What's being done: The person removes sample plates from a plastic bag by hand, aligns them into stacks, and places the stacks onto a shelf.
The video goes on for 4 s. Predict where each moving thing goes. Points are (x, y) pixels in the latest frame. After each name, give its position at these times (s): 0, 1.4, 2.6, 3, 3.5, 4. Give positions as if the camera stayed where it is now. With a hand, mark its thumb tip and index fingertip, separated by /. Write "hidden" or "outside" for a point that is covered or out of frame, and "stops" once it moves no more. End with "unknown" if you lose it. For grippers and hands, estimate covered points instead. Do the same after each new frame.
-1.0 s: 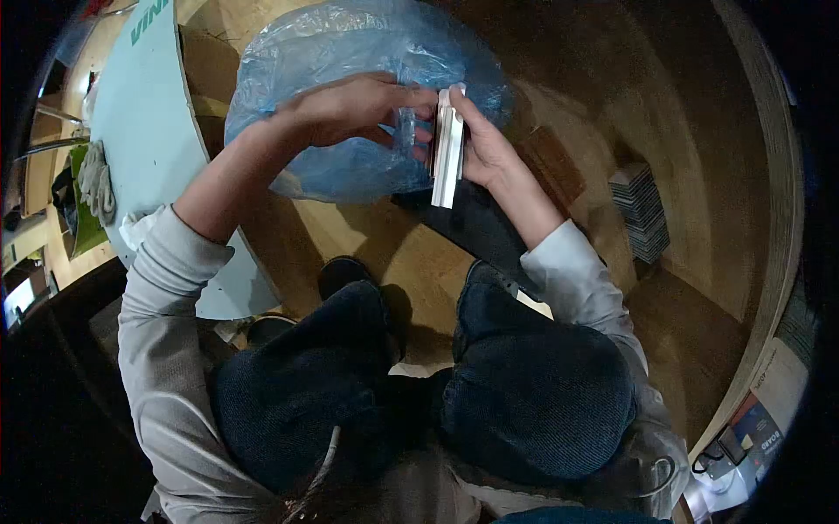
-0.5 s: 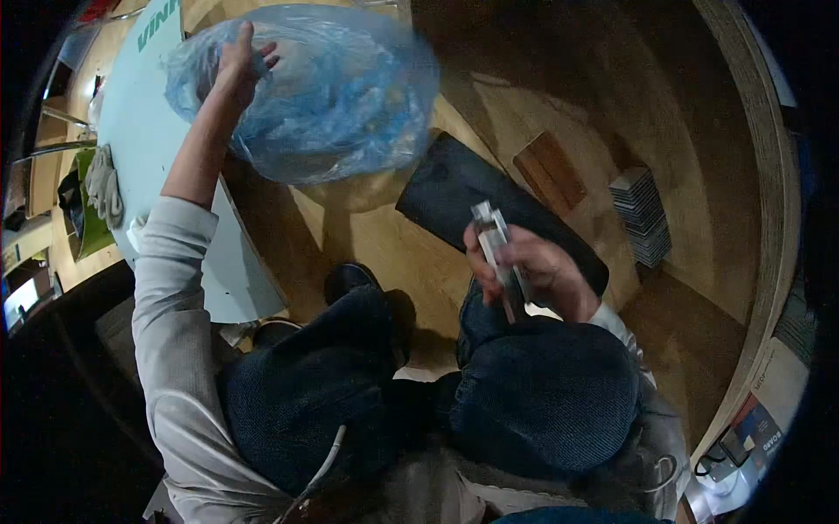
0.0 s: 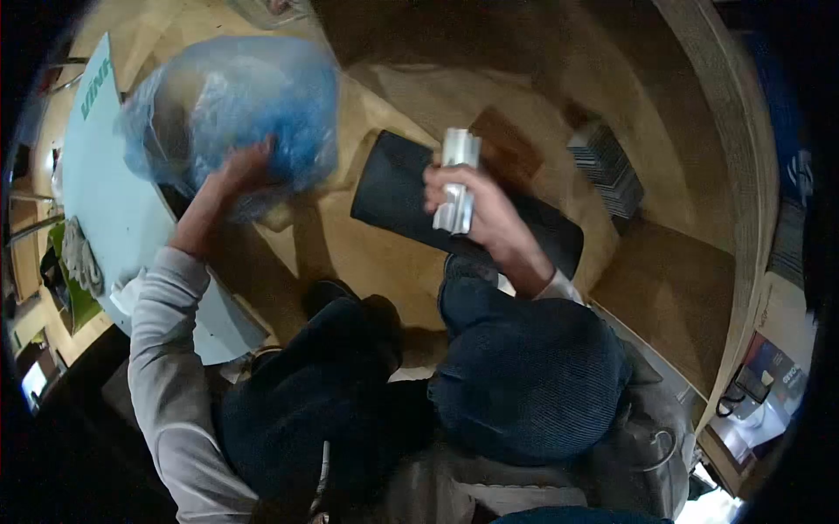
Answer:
small blue plastic bag: (282, 138) (230, 97) (337, 157) (400, 122) (332, 21) (332, 21)
small stack of sample plates: (456, 181) (520, 141) (464, 144) (547, 128) (534, 126) (537, 121)
brown wood-grain sample plate: hidden (472, 106) (512, 120) stops
left hand: (276, 157)/(269, 122) (399, 155)/(392, 119) (401, 248)/(395, 232) (366, 220)/(364, 193) (351, 375)/(337, 409) (394, 440)/(423, 418)
right hand: (446, 167)/(438, 157) (495, 124)/(498, 126) (442, 126)/(437, 120) (529, 107)/(526, 105) (516, 111)/(519, 97) (515, 107)/(516, 107)

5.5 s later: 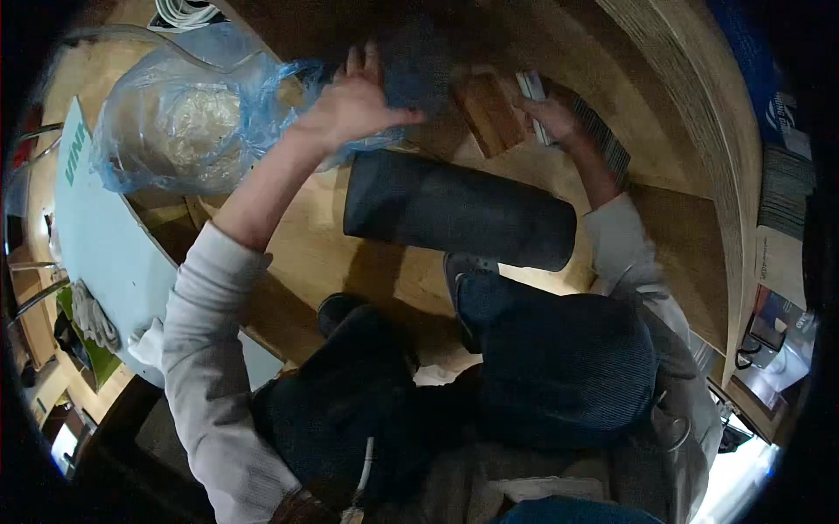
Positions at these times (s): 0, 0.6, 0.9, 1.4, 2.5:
small blue plastic bag: (374, 98) (465, 133) (456, 115) (464, 139) (478, 122)
small stack of sample plates: (535, 107) (508, 155) (533, 148) (524, 123) (507, 126)
left hand: (413, 101)/(393, 45) (482, 183)/(494, 160) (432, 104)/(441, 81) (418, 170)/(448, 151) (451, 151)/(463, 130)
right hand: (515, 100)/(524, 97) (503, 171)/(497, 138) (531, 156)/(519, 126) (503, 116)/(502, 111) (510, 136)/(519, 107)

